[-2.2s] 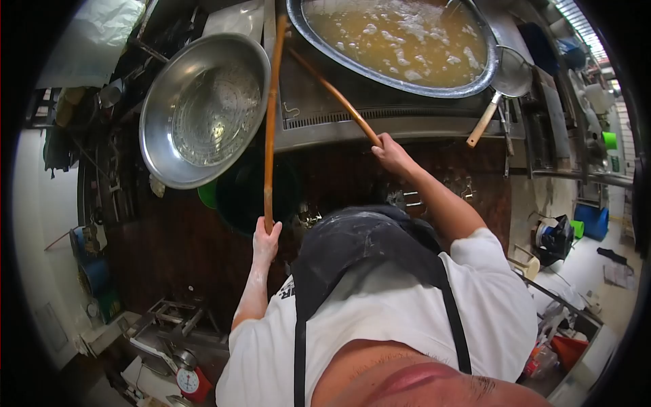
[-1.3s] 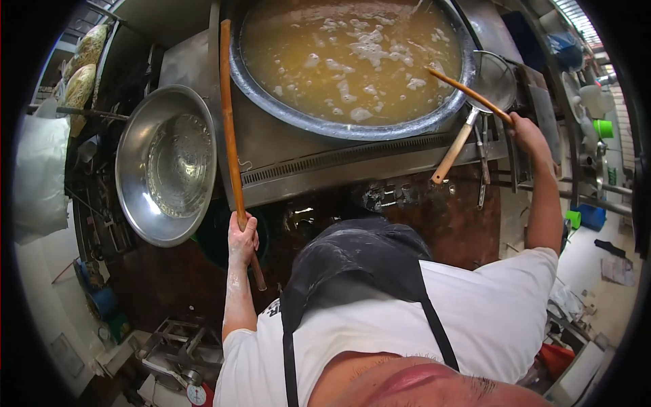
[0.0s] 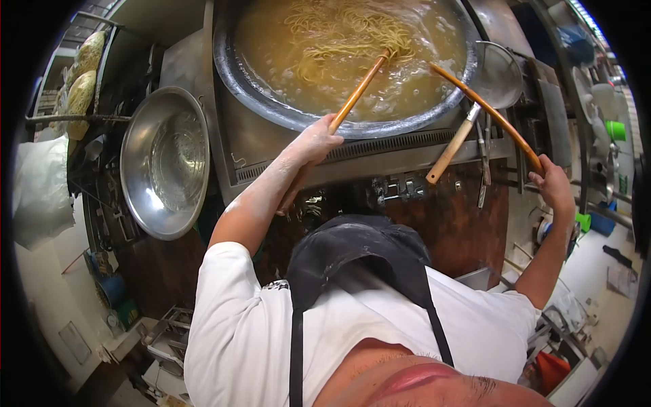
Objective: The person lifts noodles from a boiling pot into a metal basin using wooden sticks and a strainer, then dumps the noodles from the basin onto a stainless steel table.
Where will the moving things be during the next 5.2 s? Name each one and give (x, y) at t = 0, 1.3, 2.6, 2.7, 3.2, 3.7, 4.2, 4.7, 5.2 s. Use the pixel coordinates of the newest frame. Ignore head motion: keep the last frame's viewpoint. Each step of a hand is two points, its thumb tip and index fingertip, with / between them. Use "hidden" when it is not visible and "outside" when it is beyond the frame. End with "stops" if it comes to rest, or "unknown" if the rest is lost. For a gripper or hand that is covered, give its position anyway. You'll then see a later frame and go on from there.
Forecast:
long wooden stick: (334, 125) (302, 163) (229, 206) (231, 205) (304, 154) (254, 166) (272, 167) (305, 105) (271, 108)
long wooden stick: (498, 117) (458, 130) (379, 122) (406, 121) (481, 77) (407, 83) (458, 36) (395, 47) (333, 57)
batch of yellow noodles: (346, 36) (302, 61) (286, 79) (290, 77) (313, 58) (317, 53) (320, 46) (302, 40) (273, 31)
left hand: (339, 140)/(335, 118) (304, 173)/(303, 148) (245, 253)/(240, 249) (245, 247)/(239, 244) (313, 165)/(304, 150) (264, 221)/(258, 212) (281, 211)/(273, 210) (318, 105)/(310, 107) (287, 113)/(280, 115)
right hand: (534, 175)/(541, 166) (493, 182)/(498, 169) (416, 151)/(417, 143) (463, 164)/(462, 151) (540, 142)/(544, 131) (423, 103)/(424, 94) (521, 73)/(522, 63) (408, 57)/(407, 53) (335, 68)/(339, 65)

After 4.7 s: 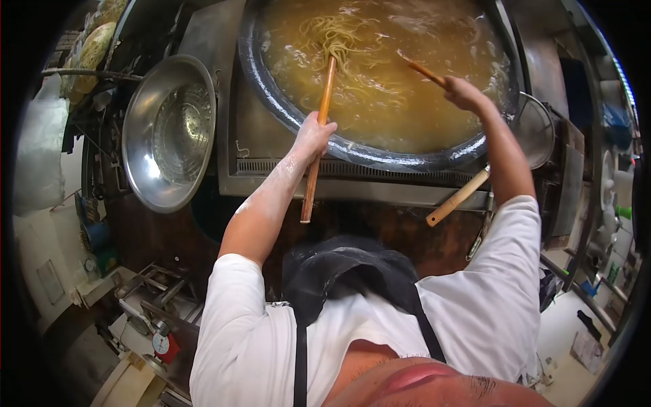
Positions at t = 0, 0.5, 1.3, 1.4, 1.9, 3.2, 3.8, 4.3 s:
long wooden stick: (322, 120) (285, 118) (255, 130) (242, 134) (158, 205) (219, 245) (268, 140) (150, 211)
long wooden stick: (435, 78) (367, 76) (308, 91) (296, 97) (187, 159) (518, 132) (345, 112) (174, 166)
batch of yellow noodles: (338, 43) (309, 26) (274, 43) (268, 44) (188, 100) (237, 119) (224, 101) (133, 190)
left hand: (337, 125)/(328, 123) (301, 129)/(293, 128) (267, 127)/(266, 127) (255, 135)/(254, 133) (160, 202)/(163, 194) (220, 281)/(224, 267) (281, 147)/(277, 144) (145, 198)/(149, 196)
right hand: (446, 93)/(446, 88) (366, 88)/(371, 86) (304, 104)/(313, 104) (295, 115)/(304, 113) (189, 175)/(198, 166) (546, 169)/(547, 155) (341, 122)/(346, 120) (170, 178)/(180, 171)

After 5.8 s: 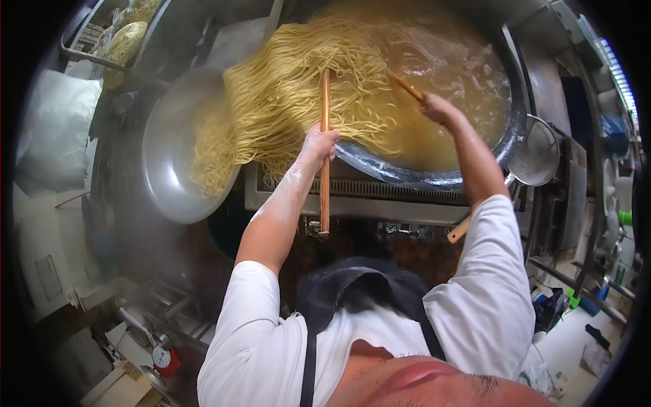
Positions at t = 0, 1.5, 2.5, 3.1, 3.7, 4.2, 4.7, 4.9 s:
long wooden stick: (325, 127) (163, 244) (308, 166) (176, 208) (147, 255) (296, 202) (299, 152) (228, 183)
long wooden stick: (417, 95) (454, 144) (379, 138) (197, 171) (380, 150) (476, 101) (373, 121) (286, 134)
batch of yellow noodles: (290, 92) (249, 148) (272, 114) (202, 144) (230, 138) (272, 107) (262, 112) (230, 123)
left hand: (340, 131)/(334, 129) (172, 291)/(169, 276) (318, 169)/(315, 164) (173, 193)/(174, 199) (153, 301)/(147, 285) (311, 204)/(307, 207) (309, 162)/(304, 154) (236, 180)/(235, 173)
right hand: (425, 107)/(422, 103) (490, 182)/(492, 171) (375, 151)/(380, 147) (194, 183)/(199, 178) (435, 187)/(428, 164) (495, 115)/(491, 112) (373, 134)/(377, 127) (284, 149)/(292, 144)

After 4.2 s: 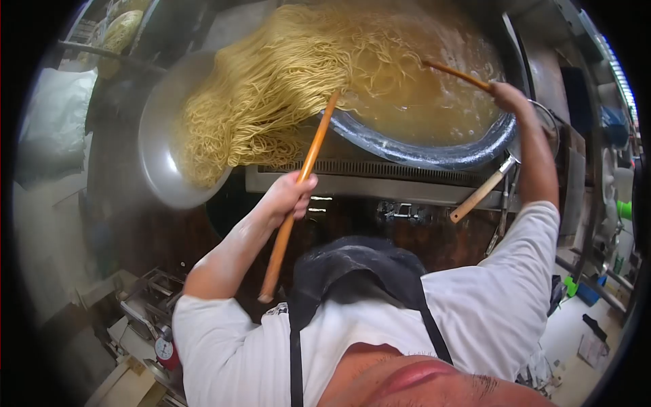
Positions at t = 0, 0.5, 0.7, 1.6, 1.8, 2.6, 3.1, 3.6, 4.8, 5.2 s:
long wooden stick: (303, 178) (303, 130) (231, 161) (169, 228) (138, 260) (324, 92) (270, 120) (174, 208) (284, 175) (193, 199)
long wooden stick: (478, 83) (377, 100) (292, 110) (262, 140) (365, 128) (421, 54) (354, 91) (222, 174) (373, 137) (222, 166)
batch of yellow noodles: (275, 86) (263, 92) (232, 103) (221, 140) (225, 133) (277, 83) (250, 96) (222, 133) (244, 118) (197, 147)
left hand: (318, 179)/(314, 184) (313, 140)/(308, 133) (240, 157)/(238, 151) (170, 244)/(168, 231) (144, 297)/(136, 278) (334, 102)/(328, 97) (279, 138)/(270, 123) (186, 212)/(185, 211) (292, 185)/(287, 173) (195, 194)/(196, 195)
right hand: (496, 97)/(492, 94) (378, 112)/(381, 106) (289, 125)/(298, 120) (283, 147)/(286, 140) (417, 158)/(415, 142) (435, 67)/(432, 64) (368, 111)/(369, 102) (239, 189)/(241, 183) (381, 161)/(385, 152) (224, 182)/(231, 168)

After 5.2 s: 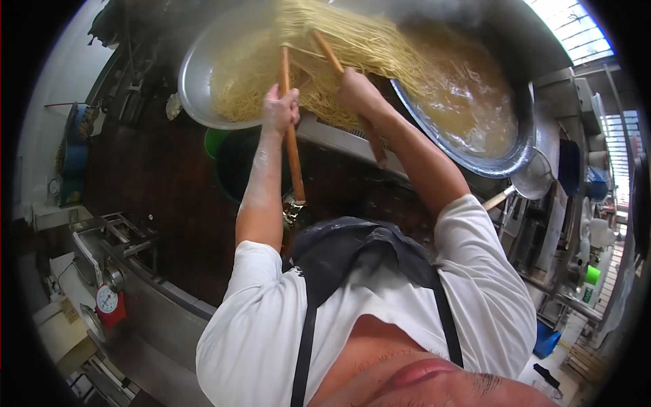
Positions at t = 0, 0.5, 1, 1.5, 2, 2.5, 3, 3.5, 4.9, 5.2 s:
long wooden stick: (287, 94) (221, 144) (276, 138) (363, 91) (283, 70) (166, 176) (340, 170) (307, 83) (227, 195) (261, 171)
long wooden stick: (344, 76) (357, 91) (508, 131) (449, 97) (366, 81) (460, 111) (471, 148) (367, 86) (367, 175) (358, 167)
batch of yellow noodles: (310, 56) (305, 61) (336, 52) (315, 56) (309, 51) (305, 66) (305, 66) (297, 59) (279, 77) (278, 74)
left hand: (296, 88)/(291, 91) (230, 157)/(223, 143) (258, 189)/(253, 165) (370, 97)/(361, 85) (297, 74)/(287, 72) (162, 215)/(163, 192) (344, 182)/(343, 169) (321, 83)/(314, 84) (222, 215)/(222, 192) (262, 182)/(259, 162)
right hand: (340, 89)/(347, 83) (378, 105)/(376, 100) (520, 152)/(520, 147) (455, 112)/(455, 109) (375, 99)/(377, 95) (487, 147)/(488, 136) (480, 162)/(479, 161) (371, 106)/(376, 103) (367, 208)/(377, 203) (354, 196)/(364, 194)

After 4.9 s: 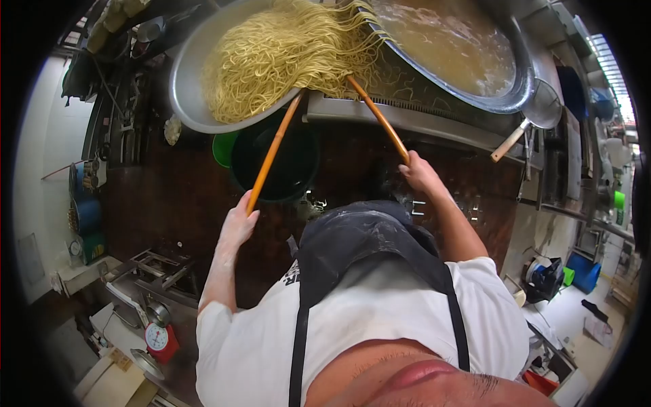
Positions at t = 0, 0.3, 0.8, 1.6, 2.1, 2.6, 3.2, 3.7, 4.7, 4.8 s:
long wooden stick: (256, 191) (284, 159) (278, 94) (278, 91) (242, 108) (242, 113) (261, 91) (219, 118) (219, 229) (261, 204)
long wooden stick: (392, 134) (380, 130) (331, 85) (348, 41) (311, 25) outside outside outside (411, 137) (445, 136)
batch of yellow noodles: (277, 61) (274, 60) (257, 52) (263, 57) (255, 61) stops
left hand: (256, 213)/(250, 190) (289, 169)/(280, 150) (291, 97)/(286, 99) (287, 87)/(286, 92) (244, 97)/(247, 106) (249, 107)/(251, 112) (269, 89)/(270, 94) (225, 111)/(228, 111) (225, 237)/(230, 219) (265, 242)/(263, 205)
right hand: (401, 167)/(409, 161) (384, 159)/(392, 155) (342, 104)/(344, 99) (346, 46)/(349, 45) (329, 27)/(331, 26) outside outside (369, 1)/outside (440, 185)/(442, 166) (466, 195)/(469, 178)

